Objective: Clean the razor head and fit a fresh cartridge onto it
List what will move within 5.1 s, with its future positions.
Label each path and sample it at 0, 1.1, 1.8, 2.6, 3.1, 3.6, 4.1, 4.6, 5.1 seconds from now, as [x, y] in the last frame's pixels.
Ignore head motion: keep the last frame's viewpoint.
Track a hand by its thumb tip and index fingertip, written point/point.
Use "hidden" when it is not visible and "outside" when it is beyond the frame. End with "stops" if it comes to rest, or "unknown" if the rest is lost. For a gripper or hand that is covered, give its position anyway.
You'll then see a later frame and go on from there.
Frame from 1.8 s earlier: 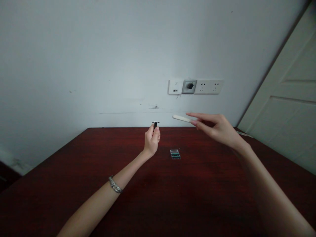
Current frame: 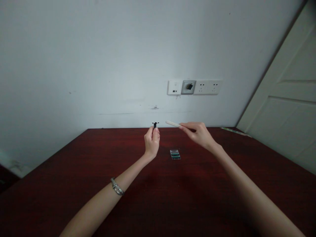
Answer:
white toothbrush: [186, 129] [185, 131] [186, 136] [194, 127] [182, 136] [183, 136] [188, 136] [187, 135] [187, 133]
right hand: [180, 129]/[176, 127] [179, 130]/[174, 131] [183, 137]/[173, 132] [190, 127]/[182, 116] [176, 131]/[169, 122] [177, 132]/[169, 124] [181, 133]/[171, 127] [180, 133]/[170, 125] [180, 132]/[169, 124]

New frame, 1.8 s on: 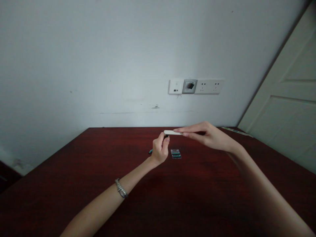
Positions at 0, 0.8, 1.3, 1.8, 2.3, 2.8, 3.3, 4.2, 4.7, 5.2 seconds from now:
black and silver razor handle: [164, 138] [159, 132] [162, 130] [163, 131] [164, 131] [162, 130] [167, 134] [164, 132] stops
white toothbrush: [188, 134] [196, 126] [184, 134] [185, 135] [190, 135] [189, 134] [189, 131] [187, 131] [194, 130] [190, 131]
left hand: [168, 138]/[168, 142] [163, 130]/[163, 137] [168, 128]/[166, 135] [169, 128]/[167, 135] [169, 128]/[168, 136] [167, 128]/[167, 135] [172, 133]/[172, 139] [169, 130]/[168, 136] [167, 131]/[167, 135] [165, 133]/[167, 137]
right hand: [185, 136]/[175, 130] [192, 125]/[184, 115] [178, 129]/[171, 121] [179, 130]/[170, 123] [183, 132]/[172, 126] [182, 131]/[172, 124] [182, 131]/[171, 122] [181, 131]/[170, 119] [188, 131]/[181, 129] [182, 132]/[180, 133]

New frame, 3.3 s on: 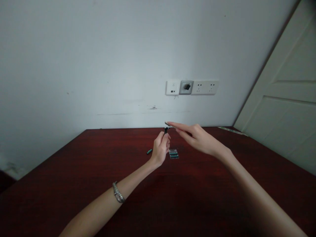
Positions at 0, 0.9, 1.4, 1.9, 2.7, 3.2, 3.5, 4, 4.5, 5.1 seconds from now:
black and silver razor handle: [164, 135] [161, 133] [160, 132] [159, 134] [159, 136] [160, 136] [157, 134] [159, 135] [162, 137] [161, 138]
white toothbrush: [185, 132] [183, 132] [190, 131] [186, 132] [183, 132] [184, 132] [193, 127] [188, 137] stops
left hand: [169, 134]/[169, 140] [166, 131]/[165, 137] [163, 132]/[164, 136] [162, 134]/[164, 137] [161, 136]/[163, 139] [162, 137]/[163, 139] [159, 134]/[161, 137] [161, 136]/[163, 139] [164, 139]/[166, 141] [163, 138]/[165, 141]
right hand: [179, 132]/[168, 123] [178, 132]/[167, 120] [184, 132]/[178, 129] [178, 133]/[177, 134] [175, 135]/[174, 135] [175, 134]/[174, 135] [187, 127]/[182, 117] [180, 137]/[169, 132] [179, 139]/[167, 136] [178, 138]/[166, 134]

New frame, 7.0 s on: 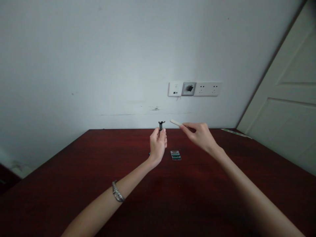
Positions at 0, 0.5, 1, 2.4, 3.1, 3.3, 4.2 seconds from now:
black and silver razor handle: [160, 130] [160, 130] [156, 129] [165, 133] [166, 135] stops
white toothbrush: [188, 130] [179, 144] [172, 148] [176, 145] [180, 144] [178, 145] [195, 124]
left hand: [167, 129]/[164, 136] [166, 129]/[164, 136] [163, 127]/[159, 133] [170, 132]/[168, 137] [171, 132]/[169, 137] [171, 130]/[167, 135] [173, 132]/[173, 134]
right hand: [182, 127]/[180, 129] [172, 129]/[170, 133] [166, 133]/[165, 141] [171, 130]/[170, 138] [171, 127]/[171, 136] [169, 129]/[169, 138] [188, 119]/[184, 109]

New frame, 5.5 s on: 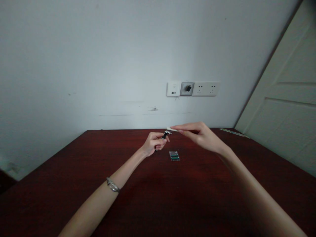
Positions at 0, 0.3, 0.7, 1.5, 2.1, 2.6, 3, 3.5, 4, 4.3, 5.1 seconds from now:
black and silver razor handle: [163, 138] [161, 137] [161, 137] [163, 139] [158, 135] [160, 132] [158, 133] [158, 134] [159, 134] [159, 135] [161, 138]
white toothbrush: [188, 134] [187, 133] [183, 135] [186, 135] [189, 134] [183, 133] [180, 133] [181, 138] [181, 133] [184, 133] [192, 133]
left hand: [167, 141]/[168, 142] [166, 139]/[166, 140] [165, 140]/[165, 140] [170, 134]/[167, 137] [164, 132]/[162, 134] [165, 132]/[164, 134] [163, 130]/[162, 133] [163, 131]/[162, 134] [164, 132]/[162, 136] [164, 134]/[162, 137] [164, 141]/[167, 141]
right hand: [180, 133]/[170, 130] [179, 132]/[170, 129] [176, 134]/[166, 130] [176, 131]/[168, 127] [178, 129]/[171, 124] [177, 130]/[168, 124] [173, 132]/[165, 125] [172, 135]/[162, 129] [173, 130]/[165, 124] [175, 129]/[167, 124] [184, 134]/[173, 132]

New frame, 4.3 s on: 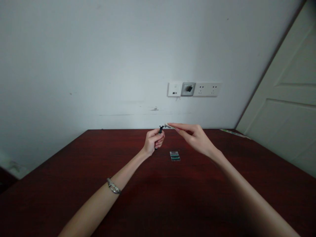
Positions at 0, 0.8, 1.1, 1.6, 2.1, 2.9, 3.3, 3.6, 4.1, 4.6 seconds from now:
white toothbrush: [185, 133] [193, 134] [190, 137] [193, 132] [191, 134] [198, 130] [192, 137] [191, 136] [191, 132] [189, 133]
left hand: [164, 134]/[162, 137] [164, 141]/[167, 141] [165, 142]/[169, 140] [164, 130]/[168, 135] [163, 131]/[167, 137] [160, 130]/[164, 137] [161, 131]/[165, 137] [162, 132]/[166, 138] [160, 129]/[164, 135] [160, 129]/[164, 135]
right hand: [176, 129]/[168, 125] [184, 134]/[173, 132] [181, 138]/[168, 136] [180, 132]/[172, 127] [179, 133]/[169, 128] [186, 125]/[178, 120] [176, 136]/[166, 132] [178, 134]/[168, 129] [179, 131]/[169, 126] [178, 132]/[169, 125]

